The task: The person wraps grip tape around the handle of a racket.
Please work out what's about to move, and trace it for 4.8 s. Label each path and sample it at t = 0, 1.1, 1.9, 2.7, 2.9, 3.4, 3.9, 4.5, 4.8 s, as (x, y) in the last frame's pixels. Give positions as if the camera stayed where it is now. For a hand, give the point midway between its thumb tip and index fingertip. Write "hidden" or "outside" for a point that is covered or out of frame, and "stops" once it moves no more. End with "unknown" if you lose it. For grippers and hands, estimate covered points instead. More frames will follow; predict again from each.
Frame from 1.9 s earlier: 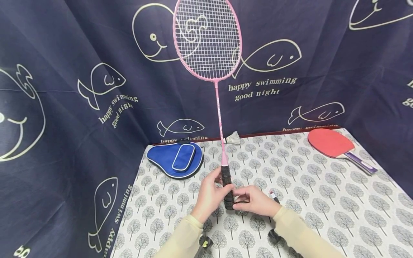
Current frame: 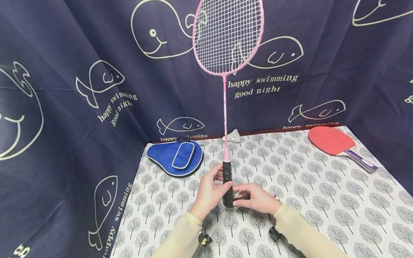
pink badminton racket: (225, 101) (218, 104) (217, 105) (218, 104) (219, 104) (222, 105) (226, 105) (220, 105) (219, 104)

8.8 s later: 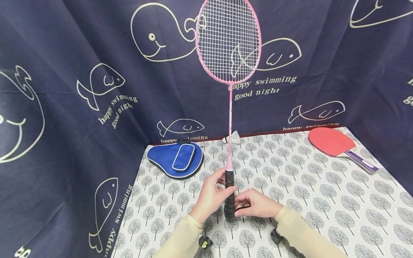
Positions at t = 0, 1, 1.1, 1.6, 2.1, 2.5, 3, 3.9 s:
right hand: (237, 213) (238, 209) (238, 209) (237, 211) (238, 210) (237, 208) stops

